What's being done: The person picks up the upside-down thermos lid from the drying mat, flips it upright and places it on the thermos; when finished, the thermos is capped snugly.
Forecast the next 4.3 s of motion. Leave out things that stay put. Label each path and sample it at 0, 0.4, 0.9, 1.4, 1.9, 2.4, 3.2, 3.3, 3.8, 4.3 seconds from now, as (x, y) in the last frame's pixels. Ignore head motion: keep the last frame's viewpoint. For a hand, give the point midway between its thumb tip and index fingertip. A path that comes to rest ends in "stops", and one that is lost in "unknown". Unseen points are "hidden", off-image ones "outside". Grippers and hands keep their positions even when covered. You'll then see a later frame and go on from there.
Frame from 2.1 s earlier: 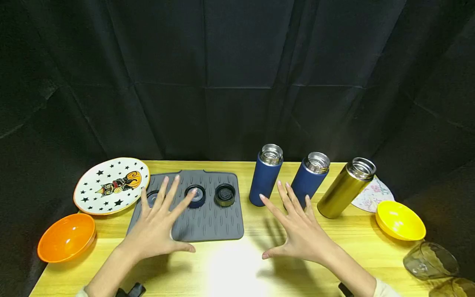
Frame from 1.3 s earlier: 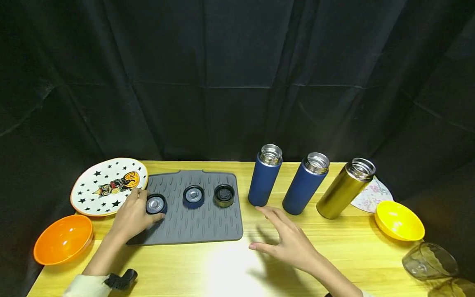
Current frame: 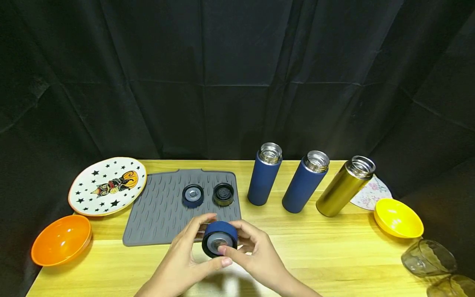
blue lid with steel top: (220, 238) (224, 242) (218, 233) (222, 218) (224, 213) (254, 203) (274, 199) stops
blue thermos: (264, 175) (264, 175) (264, 175) (264, 175) (265, 207) (265, 223) stops
left hand: (234, 231) (237, 233) (235, 228) (240, 213) (240, 210) (267, 200) (286, 196) (285, 196) (280, 194) (279, 195)
right hand: (230, 234) (237, 236) (263, 195) (272, 159) (271, 191) (272, 205) stops

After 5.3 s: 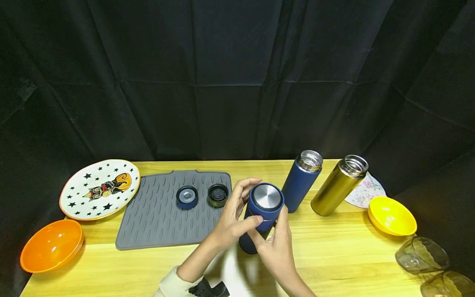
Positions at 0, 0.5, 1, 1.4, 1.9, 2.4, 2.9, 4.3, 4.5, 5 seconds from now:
blue lid with steel top: (265, 201) (265, 201) (265, 201) (265, 201) (264, 201) (262, 202) (264, 199) (264, 150) stops
blue lid with black display top: (187, 197) (187, 197) (187, 197) (187, 197) (187, 197) (187, 197) (187, 197) (189, 208) (205, 222) (220, 240)
blue thermos: (257, 227) (258, 227) (257, 227) (257, 227) (257, 226) (255, 227) (255, 226) (258, 175) stops
left hand: (271, 195) (276, 196) (272, 194) (272, 196) (276, 198) (278, 202) (267, 197) (204, 203) (218, 217) (232, 235)
right hand: (268, 208) (269, 209) (268, 209) (268, 208) (268, 210) (261, 207) (263, 203) (253, 199) (235, 214) (229, 230)

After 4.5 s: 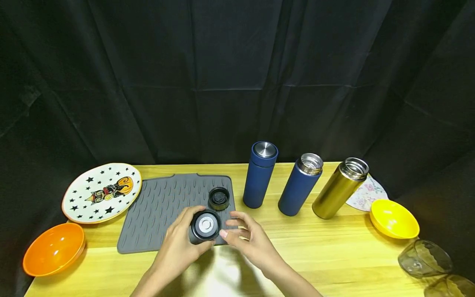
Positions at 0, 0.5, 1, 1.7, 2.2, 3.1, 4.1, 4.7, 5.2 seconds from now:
blue lid with black display top: (206, 225) (221, 242) (228, 242) (225, 242) (212, 223) (214, 221) (270, 209) stops
blue thermos: (300, 185) (300, 185) (300, 185) (300, 185) (300, 185) (270, 226) (261, 236) stops
left hand: (219, 220) (233, 238) (234, 235) (245, 237) (234, 220) (235, 218) (285, 207) (276, 203) (280, 203)
right hand: (236, 217) (229, 233) (241, 238) (251, 233) (312, 173) (280, 211) (273, 220) stops

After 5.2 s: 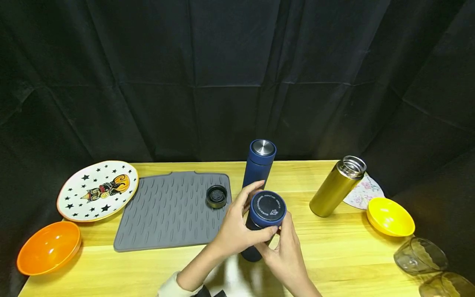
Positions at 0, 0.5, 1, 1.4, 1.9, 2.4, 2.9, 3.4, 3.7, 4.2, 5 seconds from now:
blue lid with black display top: (267, 210) (267, 210) (268, 211) (267, 210) (266, 212) (266, 210) (267, 208) (298, 156) stops
gold thermos lid: (216, 196) (216, 196) (216, 196) (216, 196) (216, 196) (216, 196) (216, 196) (216, 196) (216, 196) (217, 198) (223, 230)
blue thermos: (259, 235) (259, 235) (259, 235) (259, 235) (258, 236) (257, 235) (258, 233) (289, 179) stops
left hand: (278, 202) (276, 202) (276, 203) (275, 200) (276, 206) (282, 209) (278, 206) (223, 192) (215, 189) (229, 194) (234, 228)
right hand: (271, 218) (271, 218) (271, 217) (271, 218) (270, 218) (266, 217) (266, 214) (297, 167) (297, 166) (301, 173) (234, 227)

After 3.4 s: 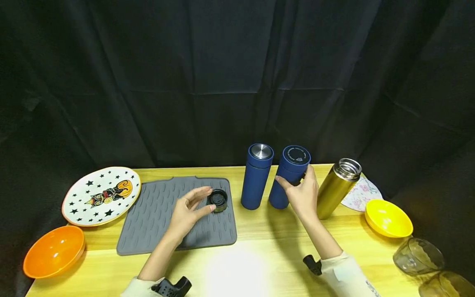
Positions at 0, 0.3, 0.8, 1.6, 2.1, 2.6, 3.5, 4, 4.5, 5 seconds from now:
gold thermos lid: (217, 200) (217, 200) (218, 200) (222, 230) (228, 231) (227, 242) (214, 227) (206, 230) (206, 225) (231, 227)
gold thermos: (336, 189) (336, 189) (336, 189) (336, 189) (336, 189) (336, 189) (336, 189) (334, 189) (303, 212) (262, 235)
left hand: (223, 195) (215, 193) (229, 197) (234, 230) (234, 229) (243, 239) (235, 226) (229, 226) (229, 223) (249, 223)
right hand: (294, 170) (295, 169) (299, 176) (234, 229) (241, 231) (240, 247) (347, 174) (345, 176) (312, 199) (269, 222)

